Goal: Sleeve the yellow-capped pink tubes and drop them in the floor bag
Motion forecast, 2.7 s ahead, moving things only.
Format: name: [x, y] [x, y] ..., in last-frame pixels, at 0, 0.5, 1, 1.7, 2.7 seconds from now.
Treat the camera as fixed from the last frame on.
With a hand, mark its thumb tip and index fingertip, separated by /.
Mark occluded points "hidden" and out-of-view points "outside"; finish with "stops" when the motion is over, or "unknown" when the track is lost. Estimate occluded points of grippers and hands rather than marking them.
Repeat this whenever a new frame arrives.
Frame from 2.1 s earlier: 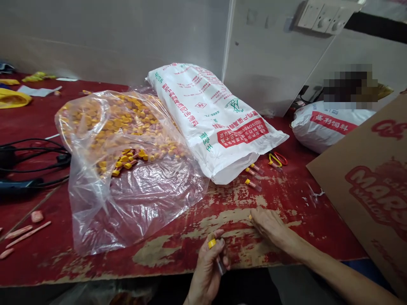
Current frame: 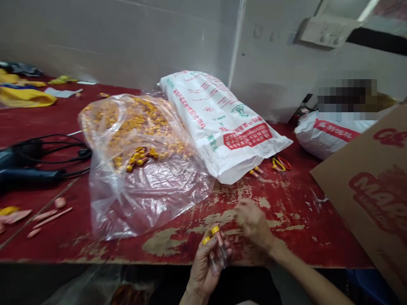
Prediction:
bunch of sleeved yellow-capped tubes: [218, 246] outside hidden hidden hidden
sleeved yellow-capped pink tube: [254, 174] hidden hidden [265, 218] hidden
sleeved yellow-capped pink tube: [259, 170] [259, 170] [259, 170] [259, 170] [257, 204]
left hand: [219, 236]/[216, 221] outside/[113, 303] [117, 292]/[118, 298] [246, 233]/[248, 238] [236, 227]/[234, 226]

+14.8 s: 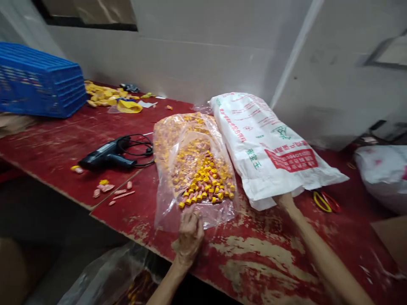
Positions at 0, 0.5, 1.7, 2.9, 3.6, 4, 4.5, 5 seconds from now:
yellow-capped pink tube: hidden hidden [228, 238] [242, 255] [265, 241] [288, 231] stops
yellow-capped pink tube: hidden hidden hidden hidden hidden [200, 213] [236, 245] [246, 261]
clear plastic sleeve: hidden hidden hidden hidden hidden hidden [282, 214] [248, 253]
left hand: [197, 217]/[202, 209] [185, 204]/[184, 205] [222, 238]/[218, 231] [239, 260]/[248, 249] [200, 207]/[195, 207] [192, 209]/[193, 206] [228, 238]/[223, 234] [237, 254]/[240, 251]

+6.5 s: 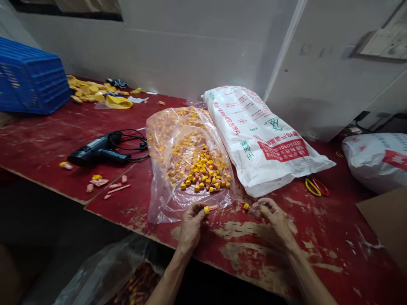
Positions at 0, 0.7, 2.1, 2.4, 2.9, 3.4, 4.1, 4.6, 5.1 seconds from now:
yellow-capped pink tube: [211, 208] [236, 229] [227, 216] [227, 214] [242, 231] [242, 218] [249, 214] stops
yellow-capped pink tube: hidden hidden hidden hidden hidden hidden hidden [213, 204] [243, 224]
clear plastic sleeve: [259, 205] [244, 230] hidden hidden hidden hidden hidden hidden hidden
clear plastic sleeve: hidden hidden hidden [277, 192] [242, 230] hidden hidden hidden hidden
left hand: [207, 208]/[205, 207] [228, 226]/[228, 227] [222, 224]/[218, 219] [226, 224]/[223, 220] [232, 233]/[233, 224] [211, 196]/[213, 194] [209, 198]/[212, 197] [209, 209]/[208, 205] [237, 229]/[234, 223]
right hand: [261, 204]/[259, 203] [239, 233]/[237, 228] [271, 178]/[268, 173] [272, 192]/[271, 189] [240, 233]/[234, 228] [244, 222]/[241, 215] unknown

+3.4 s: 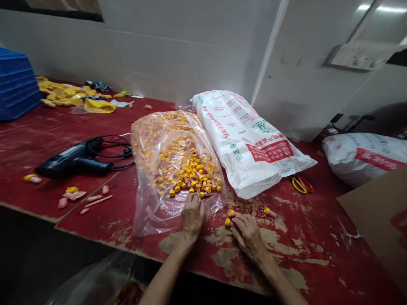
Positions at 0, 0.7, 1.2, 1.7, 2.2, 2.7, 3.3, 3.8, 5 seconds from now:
yellow-capped pink tube: [230, 223] [237, 217] stops
yellow-capped pink tube: hidden hidden [202, 210] [232, 228] [233, 235] [244, 218] stops
yellow-capped pink tube: hidden hidden hidden hidden hidden hidden [204, 214] [229, 228] [236, 230]
clear plastic sleeve: hidden hidden hidden [242, 226] [240, 237] hidden hidden hidden hidden
left hand: [202, 201]/[204, 198] [200, 203]/[204, 202] [200, 215]/[199, 211] [229, 233]/[226, 227] [228, 238]/[232, 228] [202, 188]/[204, 188] [205, 214]/[200, 208] [227, 229]/[221, 223] [203, 194]/[204, 190]

